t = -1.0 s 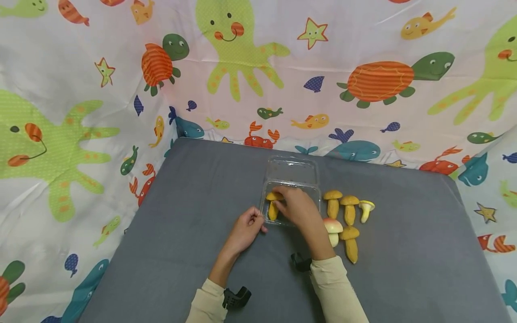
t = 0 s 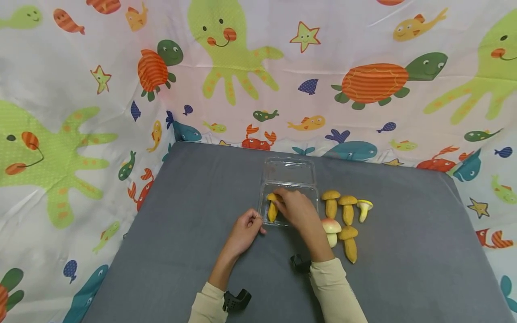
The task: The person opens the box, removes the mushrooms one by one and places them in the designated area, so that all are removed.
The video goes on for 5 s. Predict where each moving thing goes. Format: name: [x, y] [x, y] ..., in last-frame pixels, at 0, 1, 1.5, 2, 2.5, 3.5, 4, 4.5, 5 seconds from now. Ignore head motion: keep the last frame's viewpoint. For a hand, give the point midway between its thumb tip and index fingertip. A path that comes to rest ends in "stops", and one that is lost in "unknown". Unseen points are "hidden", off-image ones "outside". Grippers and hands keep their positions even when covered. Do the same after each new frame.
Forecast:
yellow-brown toy mushroom: [272, 206] [282, 203] [291, 200] [301, 197] [314, 197] [350, 207] [361, 214] [366, 222] [368, 231]
right hand: [276, 197] [286, 193] [296, 190] [307, 187] [321, 188] [360, 200] [371, 206] [374, 213] [375, 222]

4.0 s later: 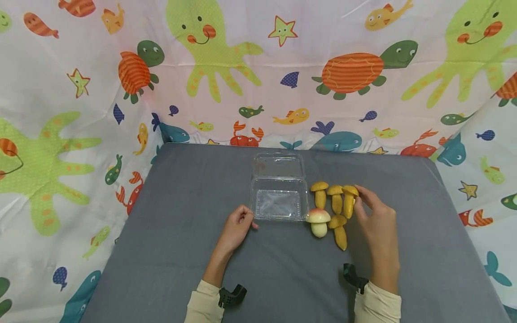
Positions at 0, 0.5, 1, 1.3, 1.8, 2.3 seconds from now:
yellow-brown toy mushroom: [349, 200] [354, 207] [357, 216] [358, 219] [359, 223] [358, 225]
right hand: [358, 192] [361, 199] [363, 207] [365, 211] [365, 214] [363, 216]

